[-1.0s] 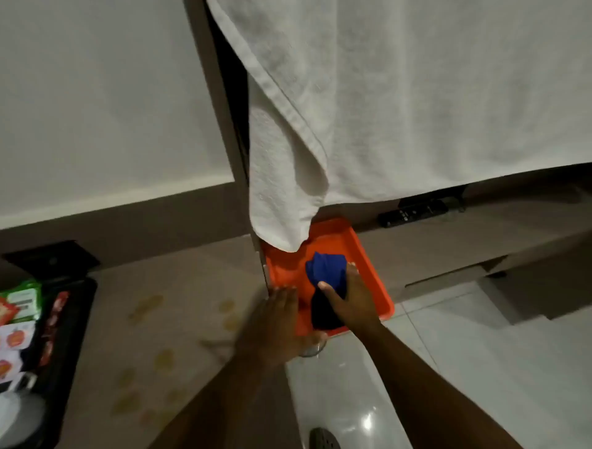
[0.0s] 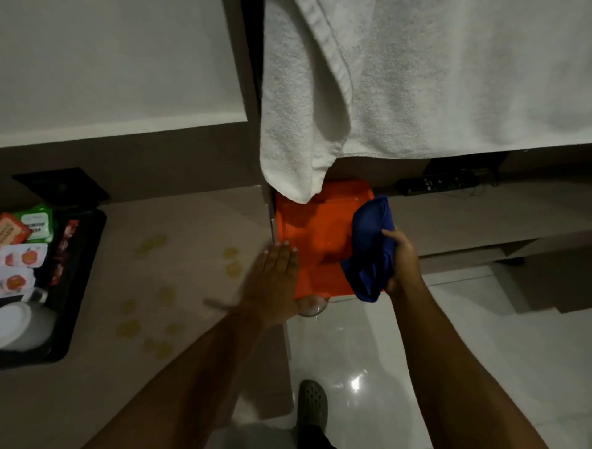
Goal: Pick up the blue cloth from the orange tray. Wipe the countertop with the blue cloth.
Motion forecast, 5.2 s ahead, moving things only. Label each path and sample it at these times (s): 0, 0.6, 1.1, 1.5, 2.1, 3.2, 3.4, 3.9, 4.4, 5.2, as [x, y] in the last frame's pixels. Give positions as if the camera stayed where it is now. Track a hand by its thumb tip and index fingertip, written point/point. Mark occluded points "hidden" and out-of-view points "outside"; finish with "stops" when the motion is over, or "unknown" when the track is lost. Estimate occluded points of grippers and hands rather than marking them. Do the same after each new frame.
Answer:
blue cloth: [370, 250] [242, 331] [236, 344] [219, 352] [222, 318] [194, 311] [133, 369] [150, 337] [243, 302] [196, 283]
left hand: [323, 296]/[293, 245] [139, 383]/[123, 354] [94, 396]/[70, 368] [64, 395]/[23, 375] [55, 401]/[8, 372] [52, 402]/[10, 372] [54, 400]/[12, 371] [60, 398]/[22, 375] [63, 399]/[19, 377] [65, 379]/[10, 374]
right hand: [380, 233]/[369, 228] [222, 317]/[240, 283] [219, 338]/[221, 303] [202, 352]/[204, 315] [201, 313]/[214, 281] [171, 303]/[194, 274] [109, 373]/[111, 333] [122, 332]/[139, 296] [222, 292]/[241, 263] [176, 284]/[182, 254]

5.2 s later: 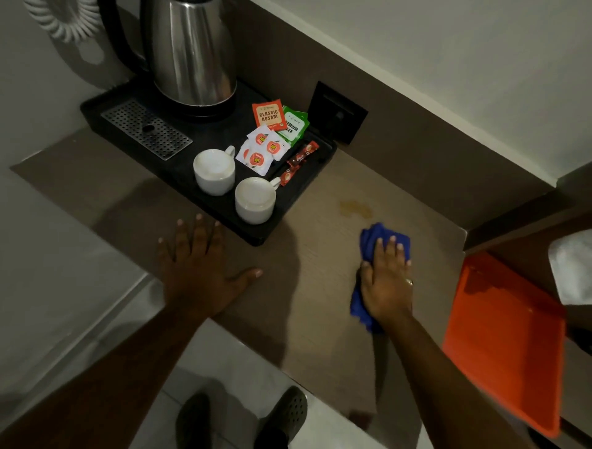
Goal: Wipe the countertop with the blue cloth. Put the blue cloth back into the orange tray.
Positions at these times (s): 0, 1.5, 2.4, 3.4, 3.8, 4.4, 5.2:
blue cloth: [380, 275] [421, 230] [314, 251] [352, 374] [422, 403] outside [502, 347]
left hand: [259, 269]/[216, 227] [258, 269]/[215, 229] [258, 271]/[216, 225] [231, 256]/[215, 231] [253, 275]/[244, 243] [512, 396]/[498, 331] [511, 392]/[470, 317]
right hand: [368, 262]/[382, 240] [412, 219]/[435, 215] [295, 233]/[315, 213] [341, 368]/[354, 331] [447, 385]/[441, 362] outside [492, 327]/[504, 312]

